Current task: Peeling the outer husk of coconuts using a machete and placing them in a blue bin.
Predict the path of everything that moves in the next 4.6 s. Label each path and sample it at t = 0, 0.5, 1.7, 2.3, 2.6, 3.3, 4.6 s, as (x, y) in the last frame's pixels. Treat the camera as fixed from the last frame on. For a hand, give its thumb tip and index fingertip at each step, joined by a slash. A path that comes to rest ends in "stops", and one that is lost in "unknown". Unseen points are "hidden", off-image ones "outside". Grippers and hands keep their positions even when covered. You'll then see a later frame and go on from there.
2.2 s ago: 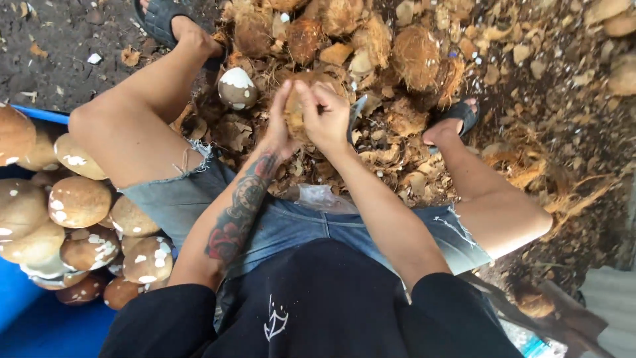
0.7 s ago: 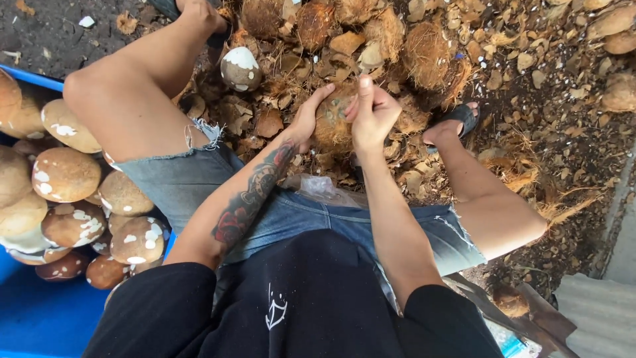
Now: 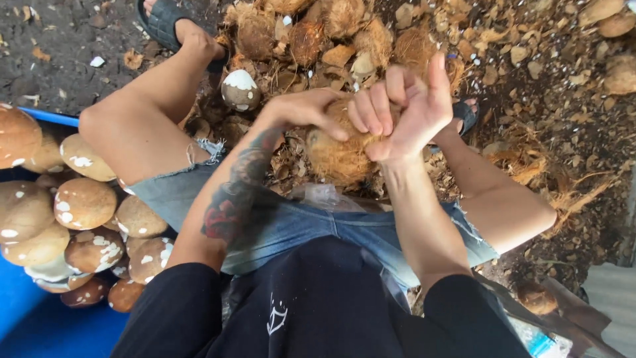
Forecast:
coconut: (343, 147) (359, 131) (323, 117) (325, 126) (341, 130) (323, 111) (299, 96)
clump of coconut husk: (386, 117) (412, 57) hidden hidden hidden hidden hidden
strip of coconut husk: hidden hidden hidden (342, 121) (409, 109) hidden hidden
left hand: (337, 126)/(359, 97) (342, 139)/(359, 111) (322, 94)/(300, 104) (331, 104)/(300, 116) (342, 118)/(331, 104) (317, 97)/(311, 100) (301, 70)/(320, 81)
right hand: (447, 62)/(408, 115) (491, 45)/(439, 24) (336, 136)/(341, 98) (338, 124)/(340, 110) (427, 100)/(427, 109) (343, 119)/(340, 117) (488, 127)/(488, 120)

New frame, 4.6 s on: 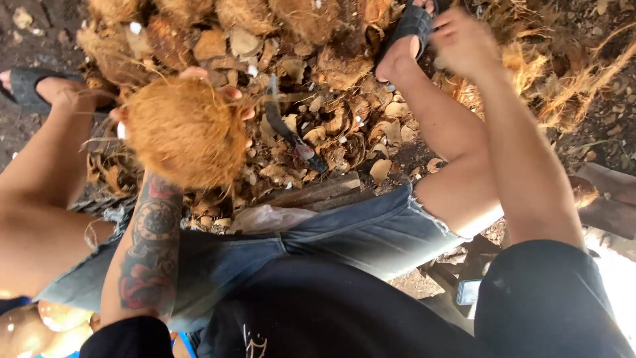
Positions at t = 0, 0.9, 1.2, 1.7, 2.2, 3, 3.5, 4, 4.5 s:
coconut: (185, 131) (193, 138) (195, 147) (193, 144) (188, 144) (189, 143) (184, 136) (186, 145) (184, 153)
curved machete: (283, 127) (269, 114) (268, 207) (262, 216) (303, 214) (299, 276) (255, 168) (232, 174) (257, 163)
left hand: (164, 107)/(204, 95) (147, 134)/(184, 113) (150, 140)/(185, 116) (150, 138)/(179, 116) (143, 140)/(176, 114) (166, 142)/(164, 113) (147, 134)/(155, 102) (138, 137)/(169, 109) (129, 146)/(176, 115)
right hand: (436, 48)/(434, 35) (259, 133)/(272, 136) (247, 277)/(244, 260) (265, 284)/(260, 258) (252, 278)/(251, 266) (229, 330)/(236, 324) (256, 240)/(257, 250) (260, 224)/(264, 232) (264, 198)/(269, 210)

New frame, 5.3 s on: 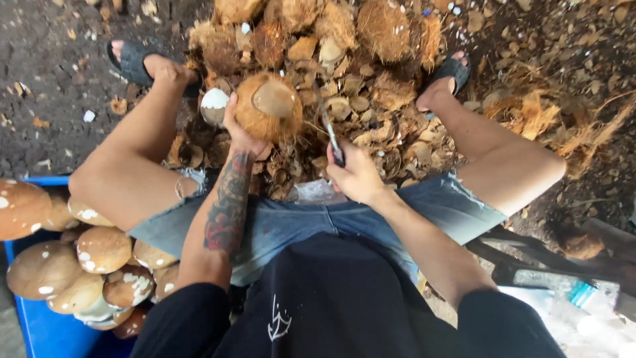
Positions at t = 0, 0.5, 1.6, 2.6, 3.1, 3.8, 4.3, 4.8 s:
curved machete: (328, 124) (326, 146) (323, 131) (319, 143) (327, 120) (324, 152) (314, 139) (310, 140)
left hand: (232, 97)/(260, 89) (224, 93)/(255, 82) (233, 92)/(262, 85) (258, 100)/(270, 99) (243, 102)/(265, 93) (243, 98)/(263, 92) (246, 101)/(270, 100) (248, 93)/(270, 88)
right hand: (332, 173)/(330, 175) (331, 181)/(333, 185) (326, 175)/(330, 187) (325, 177)/(324, 171) (313, 165)/(315, 160) (328, 181)/(330, 186) (329, 173)/(332, 178) (316, 189)/(317, 189)

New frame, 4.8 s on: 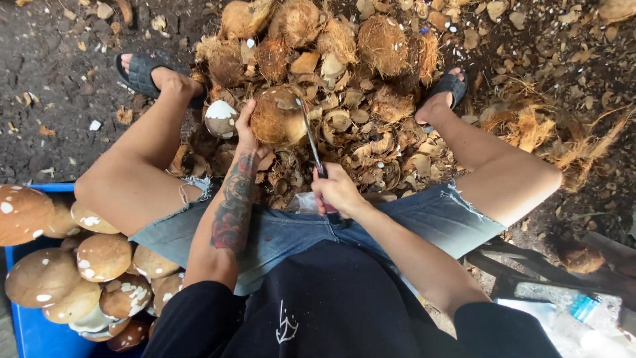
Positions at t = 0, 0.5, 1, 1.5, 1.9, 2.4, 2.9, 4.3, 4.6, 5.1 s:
coconut: (278, 116) (271, 118) (268, 119) (270, 125) (272, 122) (268, 121) (266, 107) (275, 115) (281, 120) (263, 115)
curved machete: (312, 144) (532, 194) (331, 135) (325, 149) (322, 138) (388, 168) (298, 138) (310, 137) (337, 131) (337, 139)
left hand: (252, 99)/(273, 94) (239, 105)/(271, 103) (232, 96)/(260, 95) (239, 102)/(268, 96) (239, 105)/(264, 101) (235, 106)/(261, 101) (229, 95)/(247, 85) (246, 99)/(268, 93) (249, 100)/(271, 98) (226, 98)/(256, 89)
right hand: (317, 193)/(318, 192) (369, 186)/(380, 185) (331, 177)/(333, 182) (330, 184)/(333, 186) (313, 188)/(313, 185) (325, 190)/(334, 190) (308, 191)/(307, 186) (317, 184)/(319, 185) (332, 170)/(329, 168) (335, 172)/(335, 172)

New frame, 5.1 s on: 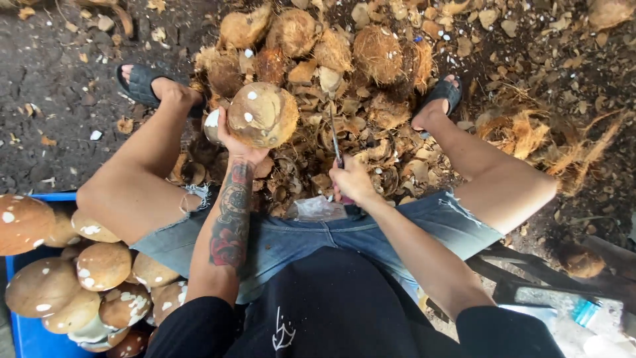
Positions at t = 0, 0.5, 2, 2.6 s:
coconut: (262, 115) (276, 118) (275, 123) (282, 133)
curved machete: (335, 139) (310, 139) (408, 147) (369, 132)
left hand: (225, 99)/(255, 90) (247, 104)/(262, 98) (252, 109)/(272, 107) (267, 110)/(282, 113)
right hand: (334, 172)/(333, 172) (314, 179)/(315, 182) (334, 178)/(339, 178) (333, 176)/(329, 172)

